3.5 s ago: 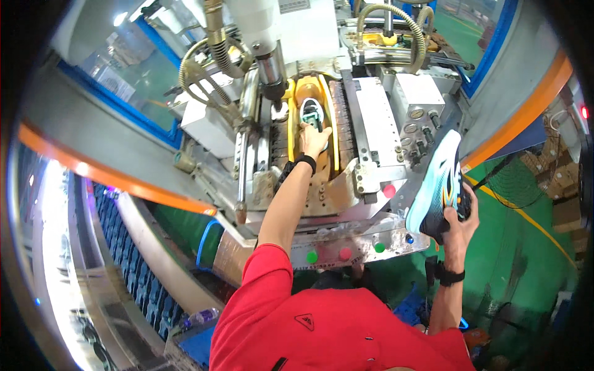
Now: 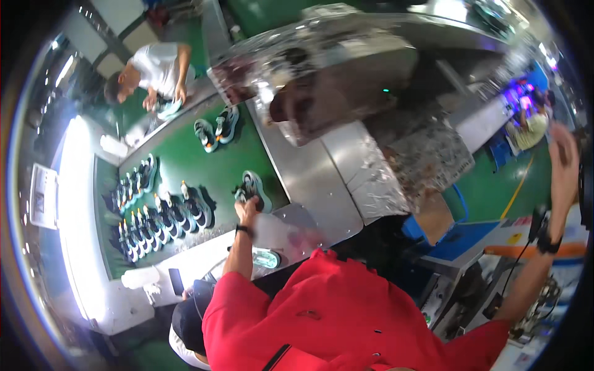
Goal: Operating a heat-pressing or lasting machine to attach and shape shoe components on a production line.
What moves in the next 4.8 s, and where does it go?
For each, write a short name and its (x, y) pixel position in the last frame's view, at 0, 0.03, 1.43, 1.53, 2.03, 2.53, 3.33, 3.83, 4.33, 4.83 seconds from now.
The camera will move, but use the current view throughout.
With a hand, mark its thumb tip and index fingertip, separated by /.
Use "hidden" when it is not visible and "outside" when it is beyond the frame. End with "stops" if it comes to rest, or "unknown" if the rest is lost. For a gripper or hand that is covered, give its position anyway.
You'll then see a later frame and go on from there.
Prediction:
black and turquoise sneaker: (253, 191) (242, 195) hidden hidden hidden hidden hidden hidden hidden (232, 179)
black and turquoise sneaker: hidden hidden (491, 281) (494, 302) outside outside (462, 349) (467, 359) stops
black and turquoise sneaker: hidden hidden (463, 352) (463, 352) (463, 352) (464, 348) (472, 289) (455, 308) (441, 309) (401, 299)
left hand: (255, 205)/(248, 202) (247, 204)/(239, 199) (462, 244)/(476, 260) (479, 266)/(481, 274) (461, 366)/(467, 353) (458, 348)/(469, 339) (468, 290)/(469, 279) (453, 307)/(452, 301) (437, 307)/(438, 301) (393, 300)/(392, 294)
right hand: (551, 147)/(553, 132) (533, 104)/(533, 87) (488, 275)/(515, 266) (484, 307)/(515, 303) outside outside (466, 350)/(465, 357) (420, 308)/(424, 308) (416, 304)/(421, 304) (415, 306)/(422, 304)

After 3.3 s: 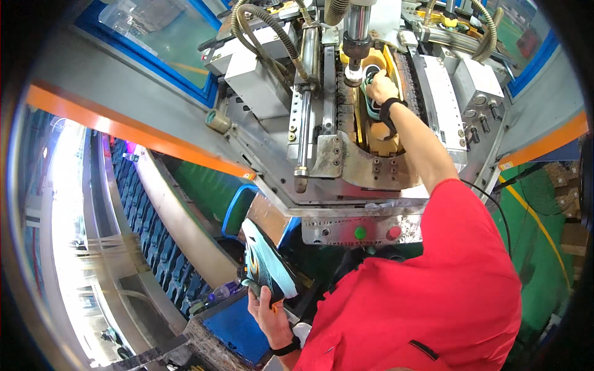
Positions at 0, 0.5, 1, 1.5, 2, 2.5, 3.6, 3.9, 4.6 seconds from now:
black and turquoise sneaker: (266, 262) (301, 267) (312, 279) (326, 307) (307, 360) outside hidden hidden hidden
black and turquoise sneaker: hidden hidden hidden hidden outside (139, 370) outside (298, 348) (500, 192)
black and turquoise sneaker: hidden hidden hidden hidden hidden hidden (425, 185) (425, 185) (405, 101)
left hand: (266, 289)/(259, 276) (296, 293)/(293, 284) (308, 300)/(304, 291) (329, 317)/(327, 313) (308, 361)/(309, 359) outside outside (285, 340)/(294, 318) (409, 114)/(386, 104)
right hand: (371, 85)/(381, 75) (342, 227)/(340, 221) (340, 229)/(338, 221) (346, 219)/(340, 211) (164, 342)/(156, 342) (119, 342)/(109, 335) outside (323, 324)/(296, 306) (504, 206)/(513, 190)

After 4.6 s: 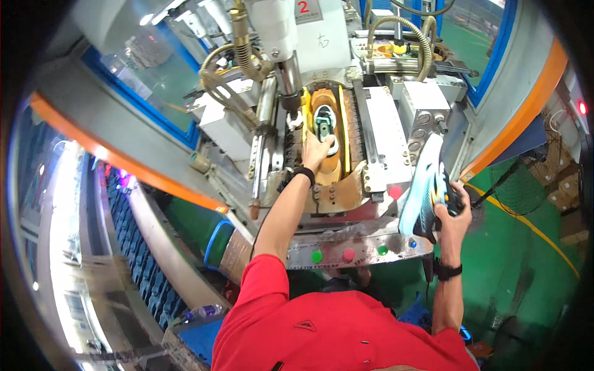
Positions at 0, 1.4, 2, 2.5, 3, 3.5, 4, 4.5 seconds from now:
black and turquoise sneaker: (429, 190) (328, 124) (328, 124) (328, 124) (328, 124) hidden hidden hidden
black and turquoise sneaker: (325, 127) (248, 272) (263, 285) (290, 297) (286, 354) outside outside outside
left hand: (333, 138)/(312, 134) (240, 304)/(242, 291) (261, 318)/(253, 302) (297, 326)/(272, 316) (295, 351)/(291, 346) outside outside outside
right hand: (440, 205)/(452, 184) (291, 228)/(292, 224) (297, 256)/(296, 243) (296, 305)/(283, 276) (301, 343)/(278, 330) outside outside outside

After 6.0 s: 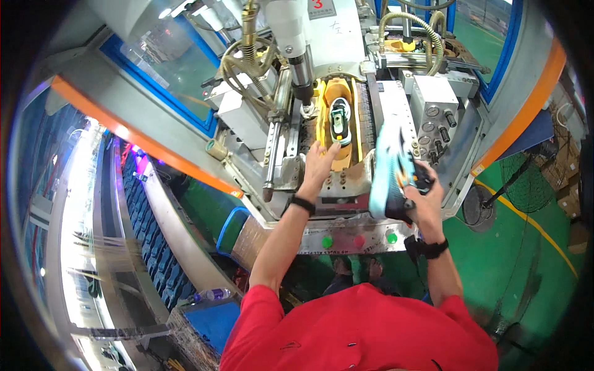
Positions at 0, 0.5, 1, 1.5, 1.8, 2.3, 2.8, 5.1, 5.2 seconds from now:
black and turquoise sneaker: (395, 174) (437, 138) (341, 120) (339, 118) (339, 118) (339, 118) (339, 118) hidden hidden
black and turquoise sneaker: (340, 122) (332, 123) (254, 210) (248, 270) (265, 259) (276, 277) (280, 304) hidden hidden
left hand: (336, 146)/(320, 143) (334, 126)/(330, 128) (253, 244)/(253, 232) (247, 288)/(251, 285) (261, 279)/(265, 279) (270, 294)/(274, 290) (291, 312)/(293, 308) outside outside
right hand: (406, 188)/(415, 164) (445, 147)/(457, 129) (337, 109)/(344, 106) (315, 182)/(312, 169) (314, 239)/(313, 234) (312, 243)/(312, 236) (321, 237)/(316, 230) (99, 355)/(95, 350) (95, 348)/(90, 342)

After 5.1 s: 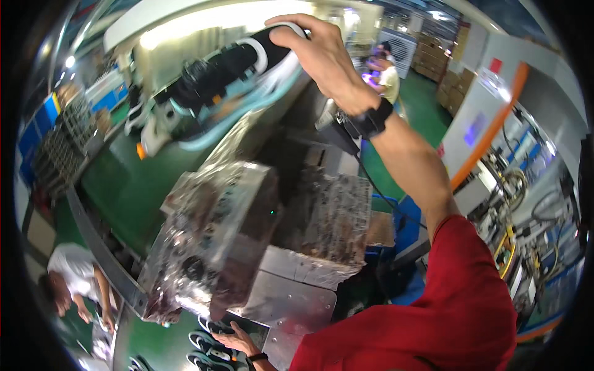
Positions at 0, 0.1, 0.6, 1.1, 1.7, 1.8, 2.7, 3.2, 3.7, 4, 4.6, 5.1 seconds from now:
black and turquoise sneaker: (223, 88) (306, 104) (505, 239) (522, 280) (532, 279) (530, 273) (516, 241) (516, 241) (516, 241) (516, 241) hidden hidden
black and turquoise sneaker: hidden hidden (493, 249) (493, 249) (501, 256) (502, 256) (434, 265) (427, 282) (380, 311) (309, 328) (182, 303) hidden
left hand: (234, 322)/(219, 330) (250, 311)/(238, 310) (478, 235)/(482, 247) (513, 259)/(504, 252) (504, 251)/(502, 251) (506, 252)/(504, 254) (436, 271)/(429, 270) (426, 289)/(423, 290) (387, 316)/(383, 317) (316, 332)/(315, 333) (183, 303)/(184, 308) (221, 316)/(218, 315)
right hand: (272, 42)/(270, 36) (354, 50)/(344, 39) (500, 214)/(492, 206) (516, 288)/(518, 288) (534, 278)/(537, 282) (535, 271)/(537, 276) (461, 267)/(463, 265) (433, 276)/(435, 273) (437, 276)/(438, 273) (441, 205)/(439, 200) (293, 55)/(289, 40) (265, 67)/(280, 62)

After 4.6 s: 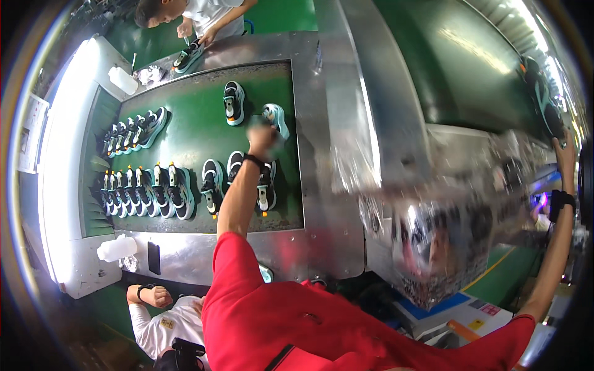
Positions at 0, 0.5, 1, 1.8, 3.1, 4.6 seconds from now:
black and turquoise sneaker: (542, 97) (535, 92) (558, 127) outside outside outside
left hand: (274, 126)/(267, 128) (289, 174)/(285, 168) (355, 254)/(355, 244) outside outside (381, 360)/(382, 353)
right hand: (557, 137)/(565, 126) (541, 111)/(547, 123) (545, 127)/(550, 125) outside outside (383, 349)/(388, 347)

